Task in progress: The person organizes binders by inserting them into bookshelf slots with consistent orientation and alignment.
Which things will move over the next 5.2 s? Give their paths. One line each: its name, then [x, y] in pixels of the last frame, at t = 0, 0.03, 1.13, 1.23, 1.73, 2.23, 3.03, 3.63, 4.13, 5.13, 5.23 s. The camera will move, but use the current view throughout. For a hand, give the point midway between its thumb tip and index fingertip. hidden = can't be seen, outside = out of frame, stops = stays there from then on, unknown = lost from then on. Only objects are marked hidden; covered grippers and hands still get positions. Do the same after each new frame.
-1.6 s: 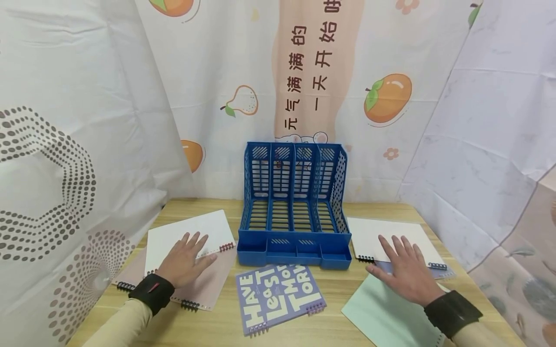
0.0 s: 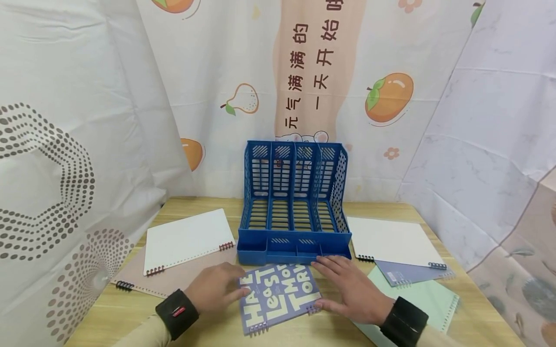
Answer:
purple lettered notebook with pink rings: [280, 296] [280, 296] [282, 291] [283, 291] [286, 289] [288, 286] [291, 281] [295, 271] [310, 239] [357, 182] [357, 181]
left hand: [252, 287] [253, 288] [273, 303] [276, 304] [283, 305] [285, 306] [287, 301] [279, 266] [255, 220] [247, 218] [247, 218]
right hand: [319, 286] [317, 287] [295, 311] [294, 311] [295, 313] [300, 315] [309, 305] [327, 294] [338, 264] [361, 215] [361, 213]

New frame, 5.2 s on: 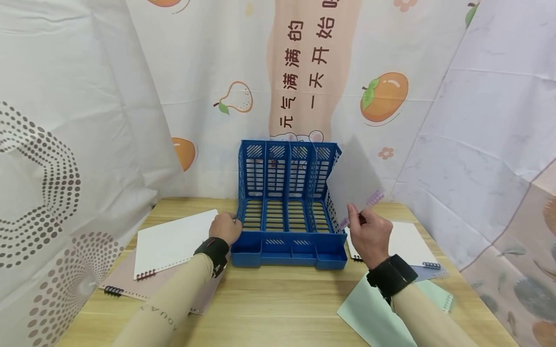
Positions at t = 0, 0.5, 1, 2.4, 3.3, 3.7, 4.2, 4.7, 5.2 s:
purple lettered notebook with pink rings: [354, 181] [344, 192] [342, 201] stops
left hand: [241, 219] [241, 219] [241, 219] [241, 219] [246, 214] [274, 222] [319, 244] [355, 262] [378, 269]
right hand: [357, 214] [347, 209] [350, 221] [351, 223] [378, 231] [383, 239] [388, 250] [402, 263] [406, 265]

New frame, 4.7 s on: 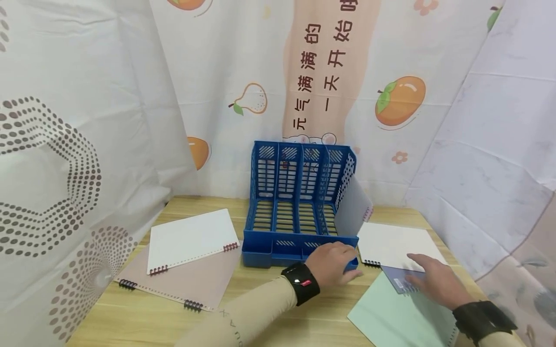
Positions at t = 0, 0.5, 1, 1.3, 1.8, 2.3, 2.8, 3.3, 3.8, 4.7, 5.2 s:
white notebook with black rings: [399, 246] [399, 246] [399, 246] [399, 246] [399, 247] [399, 250] [399, 252] [399, 251] [400, 252] [405, 247] [411, 224]
left hand: [367, 266] [390, 274] [402, 273] [397, 275] [392, 281] [388, 272] [390, 272] [390, 274] [392, 272] [402, 252] [412, 224]
right hand: [414, 269] [418, 272] [414, 269] [412, 272] [410, 278] [409, 282] [411, 282] [413, 282] [412, 281] [437, 277] [453, 263]

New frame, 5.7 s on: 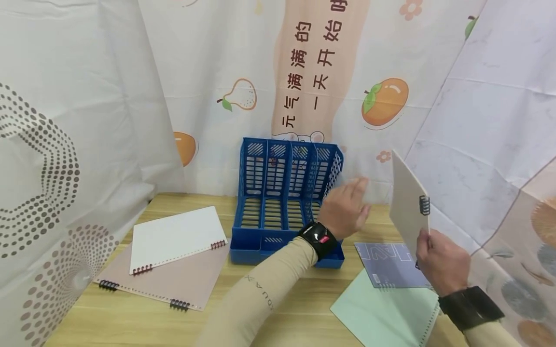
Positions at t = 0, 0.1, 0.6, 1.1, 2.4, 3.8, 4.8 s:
white notebook with black rings: [408, 204] [410, 201] [418, 179] [427, 159] [343, 180] [337, 195] [338, 197]
left hand: [375, 192] [363, 186] [289, 175] [246, 193] [243, 216] stops
right hand: [434, 245] [434, 242] [433, 225] [423, 213] [350, 212] [343, 226] [348, 231]

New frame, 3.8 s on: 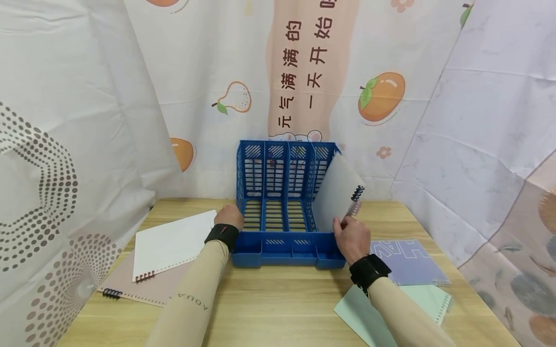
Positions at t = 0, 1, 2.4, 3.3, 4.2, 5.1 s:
blue lettered notebook with clear rings: [407, 262] [407, 262] [407, 262] [407, 262] [385, 262] [387, 263]
left hand: [242, 219] [242, 219] [272, 207] [358, 270] [400, 288] [397, 288]
right hand: [344, 225] [349, 229] [374, 248] [405, 266] [411, 285] [415, 291]

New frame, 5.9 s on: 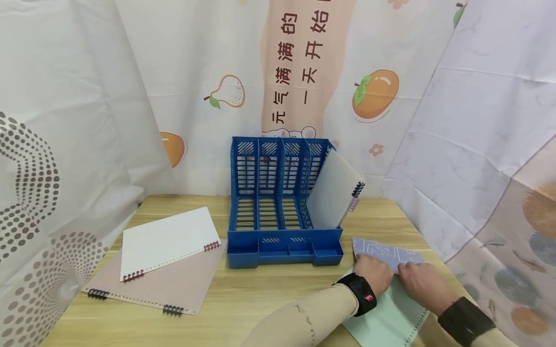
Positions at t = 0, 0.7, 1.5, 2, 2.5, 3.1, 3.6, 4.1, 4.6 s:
blue lettered notebook with clear rings: [392, 257] [399, 254] [415, 226] [432, 198] [427, 172] [373, 172] [343, 183] [329, 192] [331, 199]
left hand: [390, 278] [397, 256] [365, 212] [269, 188] [234, 214] stops
right hand: [413, 281] [427, 274] [439, 255] [444, 237] [419, 204] [368, 200] [343, 205] [334, 214] [332, 227]

